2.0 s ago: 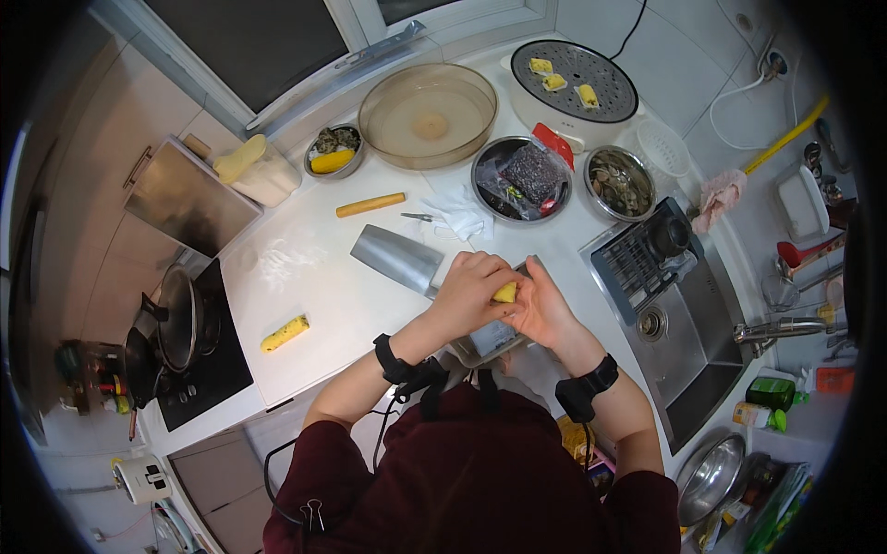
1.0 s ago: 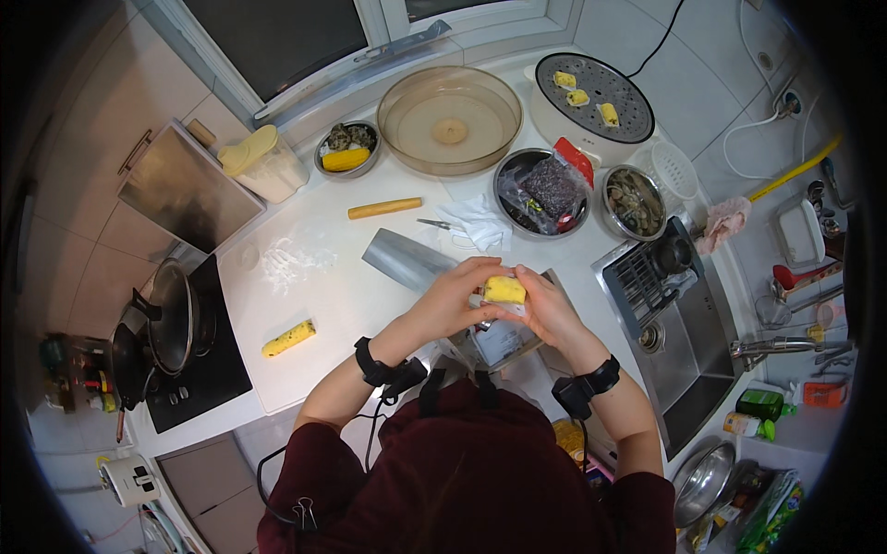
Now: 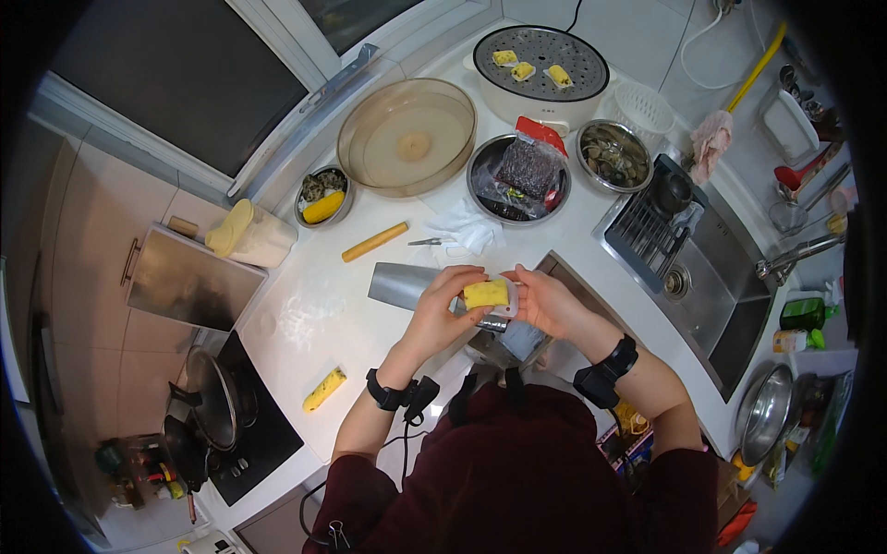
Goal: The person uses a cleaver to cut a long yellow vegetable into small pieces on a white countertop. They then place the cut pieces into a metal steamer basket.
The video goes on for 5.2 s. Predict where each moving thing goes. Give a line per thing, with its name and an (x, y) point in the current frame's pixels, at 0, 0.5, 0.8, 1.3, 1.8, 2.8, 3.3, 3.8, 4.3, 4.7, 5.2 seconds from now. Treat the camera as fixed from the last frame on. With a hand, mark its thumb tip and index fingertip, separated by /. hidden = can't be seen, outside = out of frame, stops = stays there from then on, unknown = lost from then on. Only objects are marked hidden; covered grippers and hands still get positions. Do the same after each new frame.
yellow dough piece on paper liner: (485, 294) (489, 290) (489, 288) (491, 278) (506, 285) (548, 242) (588, 108) (579, 65) (573, 76) stops
left hand: (486, 310)/(485, 276) (494, 309)/(493, 274) (499, 303)/(498, 271) (477, 297)/(476, 261) (495, 307)/(491, 273) (527, 234)/(532, 239) (586, 111)/(581, 106) (571, 57)/(568, 61) (567, 72)/(561, 75) (564, 77)/(553, 75) (561, 85)/(554, 82)
right hand: (518, 263)/(497, 278) (513, 261)/(482, 276) (511, 259)/(478, 269) (514, 257)/(485, 266) (520, 265)/(496, 275) (561, 230)/(549, 228) (591, 93)/(587, 101) (591, 64)/(584, 62) (587, 78)/(580, 69) (585, 71)/(577, 58) (573, 74)/(566, 59)

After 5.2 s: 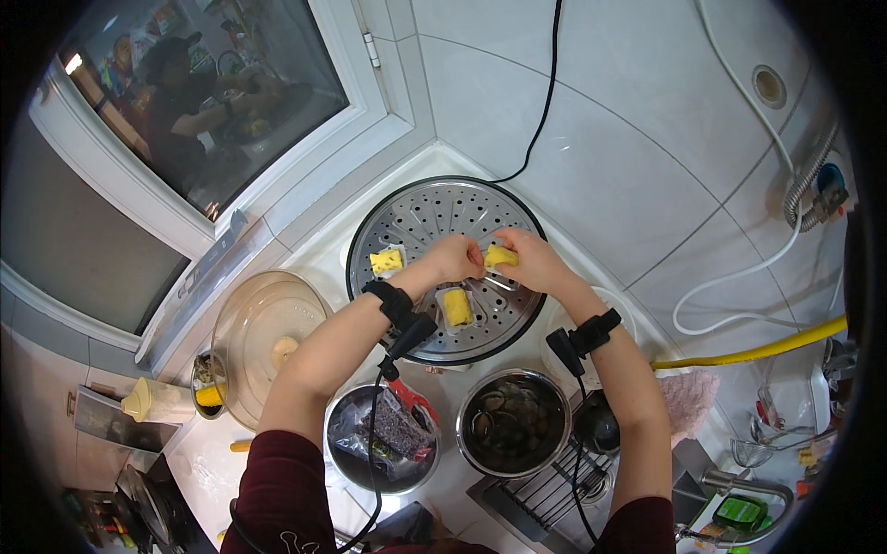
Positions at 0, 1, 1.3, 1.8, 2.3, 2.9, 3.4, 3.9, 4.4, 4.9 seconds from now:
left hand: (482, 276)/(475, 269) (478, 279)/(475, 273) (478, 281)/(476, 274) (481, 271)/(487, 248) (488, 279)/(498, 254) (486, 277)/(492, 254) (484, 278)/(495, 249) (485, 276)/(496, 249) (483, 279)/(501, 253) (487, 280)/(502, 242)
right hand: (499, 268)/(496, 237) (504, 261)/(504, 226) (502, 268)/(498, 234) (513, 278)/(509, 244) (515, 280)/(507, 254) (498, 274)/(505, 257) (504, 282)/(510, 254) (513, 283)/(517, 259) (507, 280)/(509, 259) (518, 278)/(522, 255)

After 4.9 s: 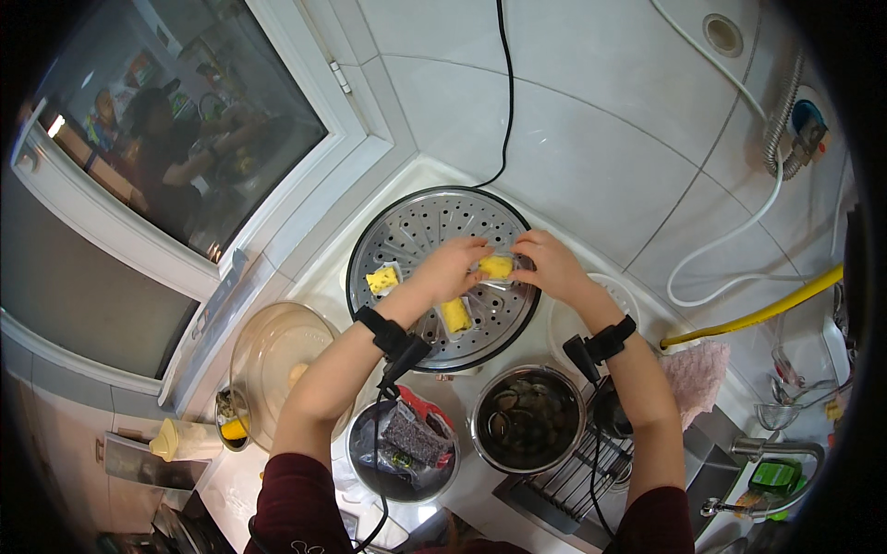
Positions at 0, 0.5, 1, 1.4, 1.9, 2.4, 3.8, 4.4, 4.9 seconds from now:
small white paper liner: hidden hidden hidden hidden hidden hidden (327, 509) (274, 517) outside
left hand: (483, 283)/(492, 244) (483, 297)/(495, 248) (437, 270)/(436, 230) (349, 425)/(345, 392) outside outside (274, 542)/(270, 534) (258, 549)/(253, 541) outside/(263, 551)
right hand: (513, 277)/(514, 254) (508, 285)/(508, 259) (521, 289)/(531, 256) (487, 398)/(493, 363) (374, 543)/(365, 527) outside/(319, 547) (368, 497)/(373, 484) (317, 493)/(320, 492) (335, 529)/(328, 519)

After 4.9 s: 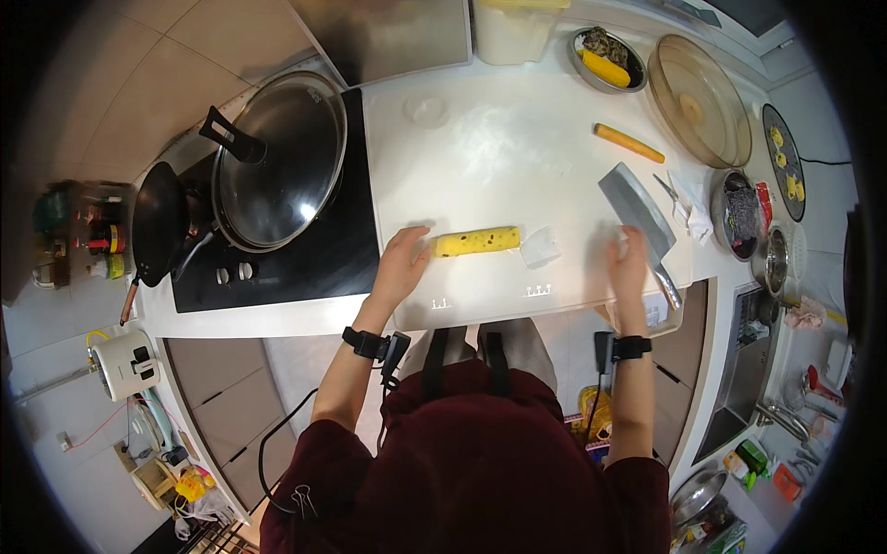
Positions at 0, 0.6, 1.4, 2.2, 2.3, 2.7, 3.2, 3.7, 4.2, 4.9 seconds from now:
steel cleaver: (639, 212) (637, 209) (467, 275) (468, 274) (467, 270) (467, 275) (466, 274) (464, 265) (469, 270) (491, 274)
long yellow dough roll: (477, 241) (481, 242) (479, 242) (482, 241) (482, 240) (482, 242) (482, 242) (484, 241) (488, 240) (501, 239)
left hand: (427, 252)/(425, 231) (452, 260)/(450, 231) (457, 260)/(452, 232) (460, 255)/(458, 234) (460, 255)/(458, 234) (458, 253)/(458, 233) (458, 253)/(458, 234) (458, 252)/(458, 231) (453, 252)/(453, 231) (481, 250)/(480, 227)
right hand: (611, 243)/(621, 226) (654, 269)/(657, 237) (477, 344)/(484, 321) (475, 346)/(484, 325) (474, 344)/(482, 322) (474, 347)/(482, 325) (471, 346)/(479, 323) (472, 338)/(478, 314) (478, 344)/(486, 322) (496, 347)/(504, 326)

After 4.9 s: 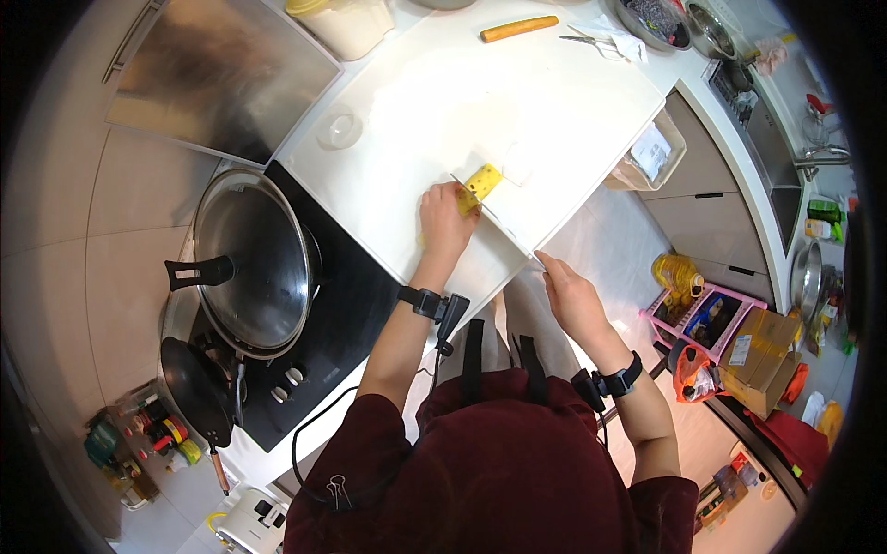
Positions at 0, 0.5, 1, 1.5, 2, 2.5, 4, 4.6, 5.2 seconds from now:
steel cleaver: (495, 220) (489, 217) (486, 214) (493, 219) (490, 214) (581, 164) (579, 64) stops
left hand: (473, 210)/(457, 192) (470, 212)/(457, 191) (469, 211)/(457, 193) (468, 211)/(458, 191) (469, 212)/(457, 190) (409, 190)/(384, 171) (467, 240)/(436, 221) (496, 189)/(474, 169) (465, 245)/(422, 220)
right hand: (548, 279)/(541, 256) (542, 280)/(532, 252) (539, 275)/(527, 248) (547, 279)/(535, 253) (541, 274)/(529, 248) (643, 223)/(629, 198) (629, 90)/(621, 76) (585, 169)/(564, 144) (525, 201)/(490, 164)

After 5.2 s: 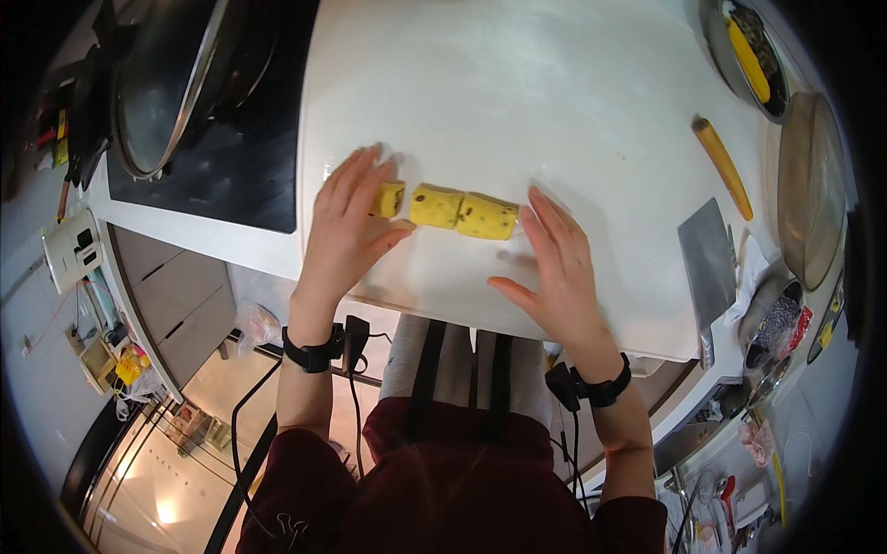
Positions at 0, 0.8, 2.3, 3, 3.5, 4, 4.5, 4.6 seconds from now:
yellow dough piece with raisins: (486, 216) (487, 224) (530, 253) (538, 256) (540, 253) (536, 253) (516, 248) (515, 247)
yellow dough end piece: (388, 199) (371, 206) (357, 196) stops
left hand: (403, 230)/(392, 164) (392, 226)/(384, 183) (497, 286)/(508, 273) (493, 285)/(511, 268) (513, 274)/(522, 241) (513, 259)/(528, 228) (509, 258)/(516, 224) (507, 258)/(516, 225)
right hand: (501, 275)/(523, 213) (500, 245)/(493, 206) (533, 263)/(522, 230) (537, 270)/(535, 239) (541, 267)/(539, 227) (550, 263)/(545, 229) (507, 287)/(522, 233) (503, 290)/(521, 234)

